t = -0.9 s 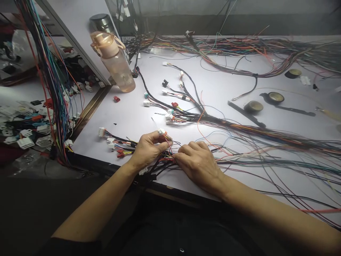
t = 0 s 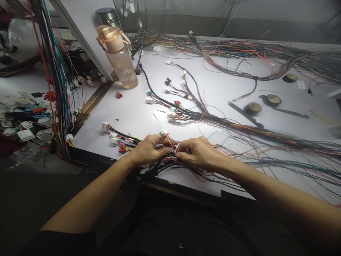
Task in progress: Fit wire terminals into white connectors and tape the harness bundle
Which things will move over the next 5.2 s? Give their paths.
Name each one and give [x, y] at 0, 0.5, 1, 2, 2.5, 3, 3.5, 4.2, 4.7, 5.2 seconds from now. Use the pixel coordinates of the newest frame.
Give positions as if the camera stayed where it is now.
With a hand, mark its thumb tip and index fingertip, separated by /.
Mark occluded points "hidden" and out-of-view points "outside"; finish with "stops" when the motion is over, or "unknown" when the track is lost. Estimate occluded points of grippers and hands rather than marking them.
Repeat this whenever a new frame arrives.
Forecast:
white connector with orange seals on multicolored wire bundle: [164, 134] [167, 135] [169, 133] [159, 133] [157, 134] [166, 128] [172, 119] [165, 123] stops
left hand: [173, 150]/[178, 146] [173, 153]/[176, 154] [176, 154]/[177, 149] [171, 139]/[170, 140] [170, 140]/[171, 140] [165, 129]/[165, 123] [171, 113]/[172, 111] [178, 113]/[178, 113] [176, 110]/[177, 112] [176, 110]/[177, 111]
right hand: [180, 153]/[180, 158] [185, 142]/[184, 148] [184, 142]/[182, 146] [191, 142]/[191, 145] [185, 125]/[180, 133] [186, 123]/[180, 132] [184, 129]/[180, 136] stops

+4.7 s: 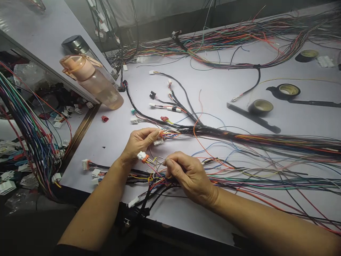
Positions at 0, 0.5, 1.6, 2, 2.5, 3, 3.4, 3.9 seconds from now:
left hand: [159, 132]/[163, 133] [159, 133]/[162, 132] [159, 132]/[163, 132] [160, 132]/[163, 132] [133, 142]/[144, 136] [145, 151]/[152, 148] [145, 152]/[150, 149] [142, 154]/[146, 148]

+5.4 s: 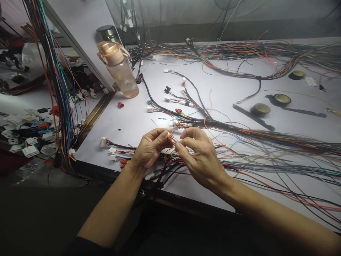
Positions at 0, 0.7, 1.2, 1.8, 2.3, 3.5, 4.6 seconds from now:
white connector with orange seals on multicolored wire bundle: [169, 135] [170, 137] [174, 140] [173, 137] [172, 138] [170, 134] [162, 131]
left hand: [168, 133]/[171, 132] [168, 135]/[171, 134] [172, 138]/[173, 135] [171, 136]/[172, 133] [171, 135]/[171, 133] [169, 134]/[171, 130] [162, 131]/[164, 126]
right hand: [178, 144]/[179, 154] [178, 143]/[182, 158] [179, 141]/[180, 155] [181, 141]/[181, 146] [182, 140]/[178, 142] [183, 139]/[179, 137] [237, 155]/[229, 149]

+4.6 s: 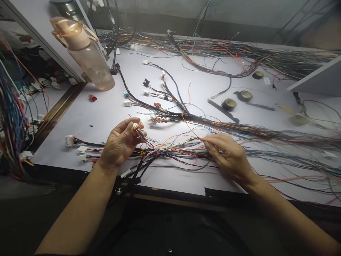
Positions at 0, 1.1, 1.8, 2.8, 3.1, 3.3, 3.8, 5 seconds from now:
right hand: [206, 146]/[200, 141] [196, 144]/[194, 143] [173, 122]/[171, 120] [166, 119]/[164, 122] [177, 115]/[174, 114] [192, 129]/[187, 127] [205, 168]/[200, 158] [190, 173]/[184, 163]

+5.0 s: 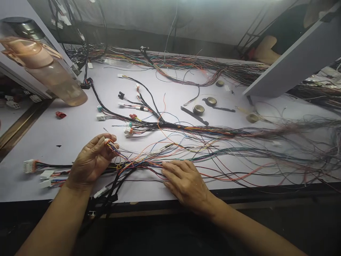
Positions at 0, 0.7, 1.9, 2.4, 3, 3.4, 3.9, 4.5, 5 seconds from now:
white connector with orange seals on multicolored wire bundle: [108, 142] [99, 158] stops
left hand: [109, 142]/[110, 137] [97, 158]/[98, 153] stops
right hand: [167, 181]/[161, 172] [156, 178]/[152, 165] [145, 132]/[140, 125] [145, 120]/[144, 120] [154, 142]/[151, 136] [154, 159]/[150, 150] [159, 181]/[155, 163] [177, 170]/[171, 155] [179, 169]/[173, 158]

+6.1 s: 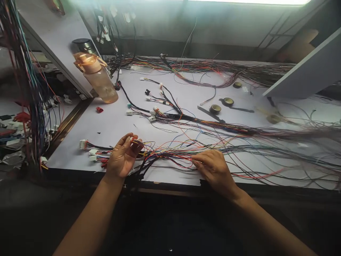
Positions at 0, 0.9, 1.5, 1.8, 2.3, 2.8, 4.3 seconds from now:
white connector with orange seals on multicolored wire bundle: [132, 140] [132, 143] [134, 139] [134, 138] [131, 146] [129, 147] [132, 146]
left hand: [132, 139]/[131, 135] [131, 142]/[132, 138] [133, 138]/[131, 135] [134, 136]/[132, 133] [130, 144]/[128, 141] [126, 147]/[126, 142] [130, 144]/[129, 141]
right hand: [195, 162]/[193, 159] [174, 164]/[169, 151] [173, 164]/[167, 161] [180, 162]/[176, 157] [196, 159]/[193, 152] [194, 165]/[190, 157] [189, 182]/[183, 173]

